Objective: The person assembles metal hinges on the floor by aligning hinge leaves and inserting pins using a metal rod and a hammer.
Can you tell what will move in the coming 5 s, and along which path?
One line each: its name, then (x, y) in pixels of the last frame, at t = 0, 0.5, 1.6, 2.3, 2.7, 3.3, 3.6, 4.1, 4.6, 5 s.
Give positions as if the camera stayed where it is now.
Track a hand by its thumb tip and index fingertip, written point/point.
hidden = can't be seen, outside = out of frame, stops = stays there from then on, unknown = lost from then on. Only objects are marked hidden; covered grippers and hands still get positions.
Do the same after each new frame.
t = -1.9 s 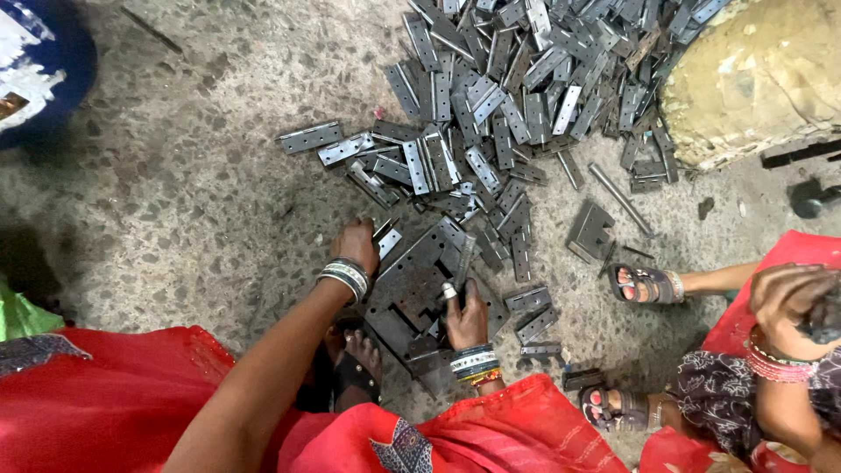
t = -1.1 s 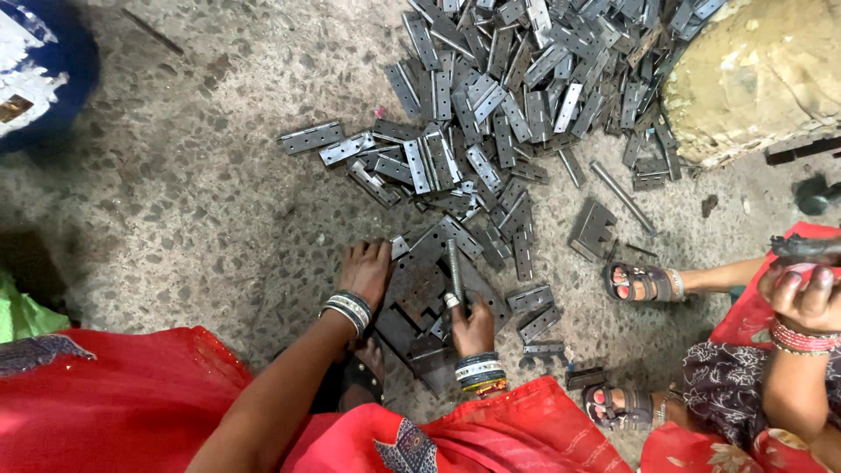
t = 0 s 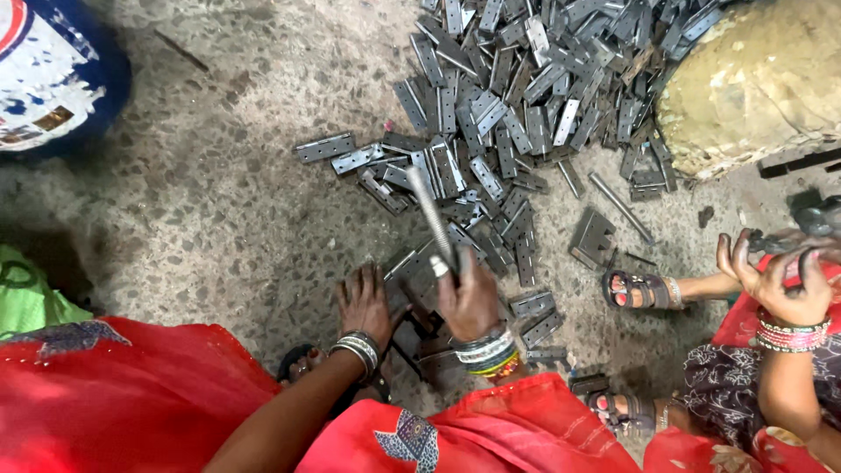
thick threaded steel rod: (432, 221) (423, 217) (414, 282) (423, 265) (430, 276) (426, 232) (420, 282) (488, 325) (481, 332) (479, 330)
steel butt hinge: (401, 268) (404, 267) (405, 287) (405, 269) (407, 265) (408, 268) (411, 275) (400, 269) (423, 274) (440, 267)
left hand: (408, 306)/(372, 265) (415, 308)/(376, 262) (413, 320)/(383, 267) (412, 316)/(383, 262) (415, 314)/(384, 258) (415, 315)/(384, 259) (417, 321)/(385, 266) (388, 284)/(381, 271) (416, 272)/(407, 266) (438, 278)/(432, 265)
right hand: (804, 248)/(736, 228) (824, 241)/(749, 222) (664, 253)/(617, 266) (634, 235)/(610, 233) (641, 229)/(619, 226) (636, 240)/(615, 237) (629, 244)/(609, 242) (627, 244)/(610, 243) (626, 247)/(605, 247) (623, 243)/(601, 245)

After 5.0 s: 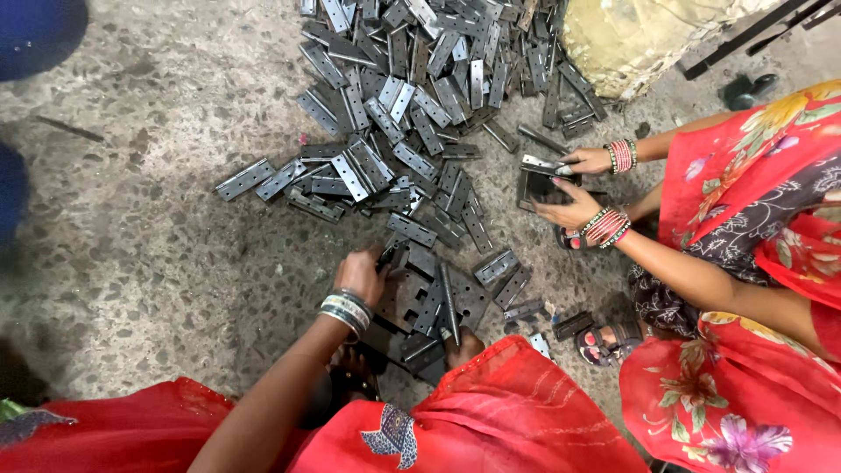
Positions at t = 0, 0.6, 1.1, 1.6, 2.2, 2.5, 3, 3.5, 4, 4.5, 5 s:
thick threaded steel rod: (449, 302) (411, 239) (454, 271) (454, 270) (453, 275) (461, 263) (462, 248) stops
steel butt hinge: (389, 255) (390, 290) (356, 240) (299, 206) outside hidden hidden hidden hidden hidden hidden
steel butt hinge: (428, 309) (428, 309) (428, 309) (428, 309) (428, 309) (428, 309) (434, 312) (393, 287) (354, 306) (350, 287) (313, 283)
left hand: (389, 265)/(382, 255) (382, 298)/(387, 283) (349, 238)/(326, 241) (327, 215)/(297, 201) outside (190, 210)/(209, 206) (356, 274)/(365, 284) (378, 270)/(379, 278) (303, 257)/(342, 275) (336, 258)/(348, 269) (296, 251)/(310, 253)
right hand: (561, 178)/(542, 187) (571, 171)/(551, 174) (553, 214)/(545, 206) (538, 193)/(519, 203) (543, 184)/(515, 198) (542, 191)/(518, 202) (545, 191)/(525, 201) (489, 218)/(479, 222) (360, 313)/(377, 310) (402, 261)/(405, 247) (370, 185)/(375, 161)

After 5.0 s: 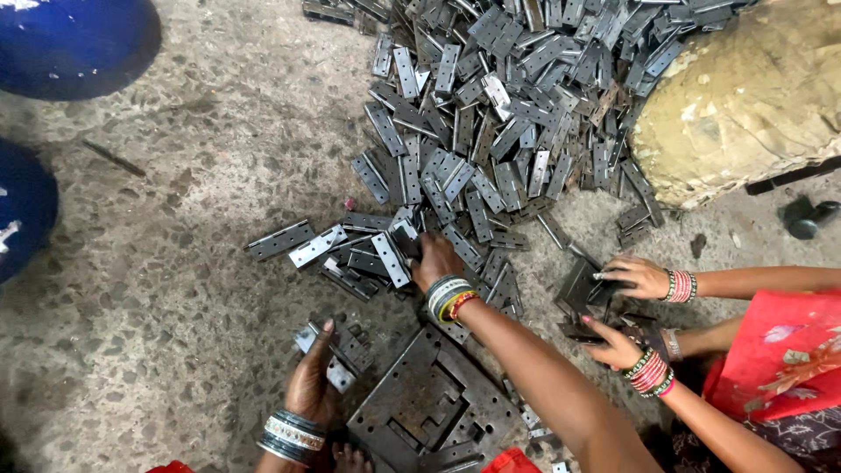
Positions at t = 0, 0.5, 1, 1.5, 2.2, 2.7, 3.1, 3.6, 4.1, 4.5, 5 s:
steel butt hinge: (334, 355) (353, 368) (360, 351) (352, 345) (356, 344) (342, 336) (328, 336) (339, 345) (350, 340) stops
folded steel butt hinge: (406, 239) (422, 345) (408, 350) (406, 349) (397, 352) (411, 315) (410, 339) (409, 320) (393, 345) (392, 351) (382, 351)
left hand: (327, 328)/(339, 326) (369, 346)/(347, 352) (376, 344)/(372, 337) (379, 345)/(374, 341) (382, 348)/(375, 338) (333, 321)/(347, 316) (298, 315)/(325, 313) (361, 337)/(362, 336) (383, 349)/(375, 343) (383, 352)/(375, 343) (374, 350)/(361, 343)
right hand: (414, 262)/(424, 238) (441, 353)/(427, 326) (406, 374)/(396, 345) (412, 361)/(401, 344) (413, 364)/(401, 354) (434, 348)/(429, 333) (437, 357)/(436, 331) (430, 356)/(436, 331) (418, 374)/(410, 357) (418, 371)/(409, 359) (409, 384)/(411, 366)

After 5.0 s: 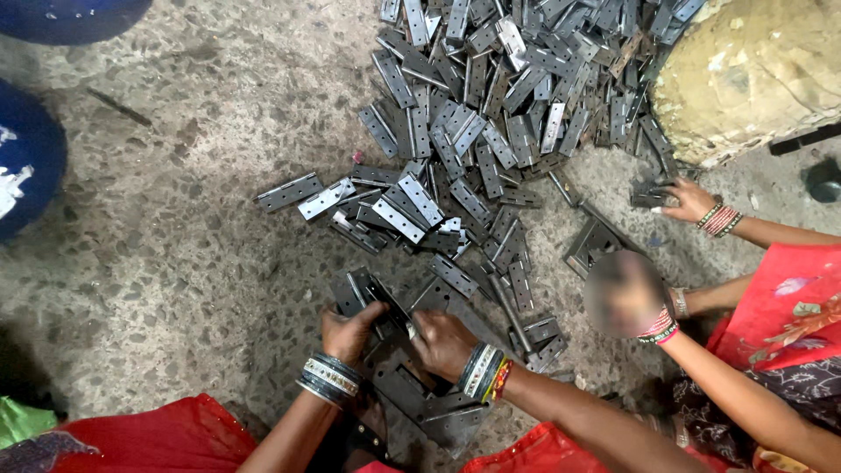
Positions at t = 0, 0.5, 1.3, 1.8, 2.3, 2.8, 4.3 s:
thick threaded steel rod: (509, 311) (509, 311) (509, 311) (509, 311) (508, 300) (420, 260) (492, 283)
steel butt hinge: (352, 294) (302, 286) (314, 267) stops
folded steel butt hinge: (389, 305) (427, 278) (495, 278) (459, 274) (408, 297) (413, 312) (404, 299)
left hand: (381, 305)/(368, 298) (351, 284)/(291, 265) (486, 251)/(486, 240) (458, 279)/(450, 269) (406, 311)/(402, 282) (406, 331)/(401, 313) (410, 305)/(396, 302)
right hand: (415, 338)/(417, 321) (444, 299)/(444, 279) (516, 317)/(493, 311) (476, 312)/(475, 292) (518, 335)/(530, 316) (459, 313)/(462, 297) (498, 311)/(502, 309)

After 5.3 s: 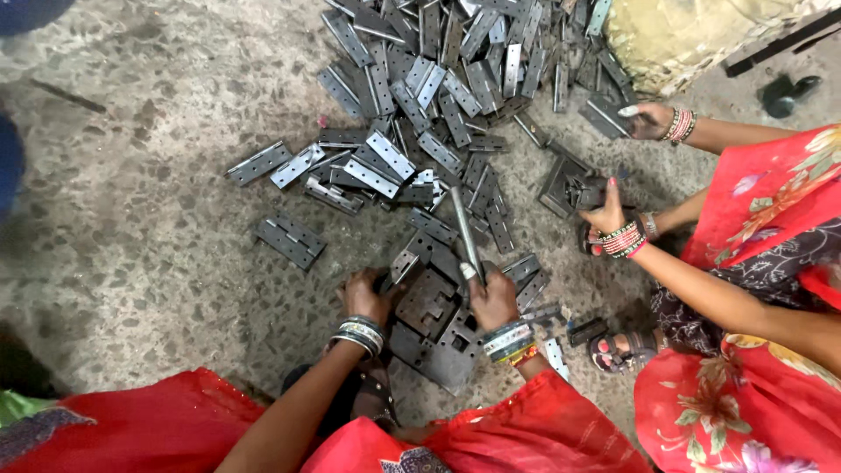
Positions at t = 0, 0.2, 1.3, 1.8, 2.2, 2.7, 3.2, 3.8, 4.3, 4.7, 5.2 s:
thick threaded steel rod: (467, 234) (539, 270) (446, 313) (462, 309) (523, 266) (477, 272) (455, 292) (465, 281) (457, 284) (468, 294) (477, 269)
square steel die plate with cutouts: (432, 310) (432, 310) (432, 310) (432, 310) (432, 310) (432, 310) (432, 310) (432, 310) (432, 310) (427, 308) (417, 297)
steel butt hinge: (290, 240) (290, 240) (290, 240) (290, 240) (290, 240) (290, 240) (286, 253) (254, 192) hidden hidden hidden
folded steel butt hinge: (401, 269) (403, 267) (398, 265) (414, 282) (430, 282) (371, 261) (292, 255) (243, 185) hidden hidden hidden
left hand: (404, 288)/(386, 273) (408, 286)/(384, 263) (396, 285)/(378, 274) (409, 289)/(408, 267) (426, 284)/(427, 268) (364, 269)/(364, 253) (277, 252)/(292, 242) (239, 201)/(237, 177) outside (385, 351)/(403, 300) (401, 347)/(421, 322)
right hand: (574, 207)/(606, 166) (571, 206)/(605, 163) (574, 187)/(559, 170) (570, 192)/(555, 175) (568, 193)/(557, 176) (571, 186)/(555, 173) (582, 187)/(567, 167) (566, 198)/(557, 168) (571, 217)/(557, 187) (579, 214)/(577, 182) (640, 191)/(621, 187)

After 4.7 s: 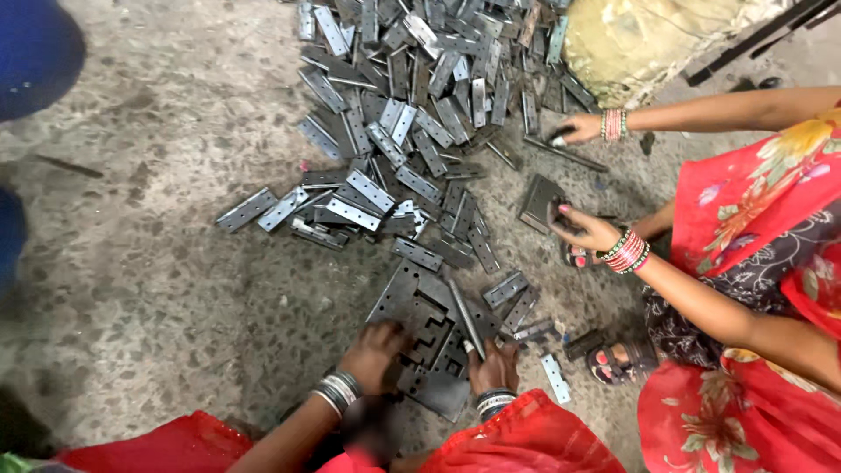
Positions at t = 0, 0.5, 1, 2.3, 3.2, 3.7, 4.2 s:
thick threaded steel rod: (465, 318) (471, 291) (431, 250) (451, 221) stops
square steel die plate with cutouts: (427, 335) (418, 325) (372, 279) (376, 285) stops
dark steel butt hinge: hidden hidden hidden (349, 240) (328, 289) (331, 276) (325, 298)
shiny steel butt hinge: hidden hidden hidden (410, 228) (397, 209) stops
dark folded steel hinge: hidden hidden hidden hidden (395, 231) (367, 261) (402, 177)
left hand: (391, 380)/(405, 329) (407, 376)/(424, 349) (374, 323)/(377, 282) (332, 210)/(326, 223) (320, 265)/(320, 271) (322, 269)/(324, 267) (320, 289)/(332, 297)
right hand: (568, 232)/(562, 202) (621, 205)/(603, 203) (596, 201)/(574, 203) (432, 222)/(427, 202) (424, 255)/(404, 231) (384, 262)/(387, 250) (416, 196)/(416, 174)

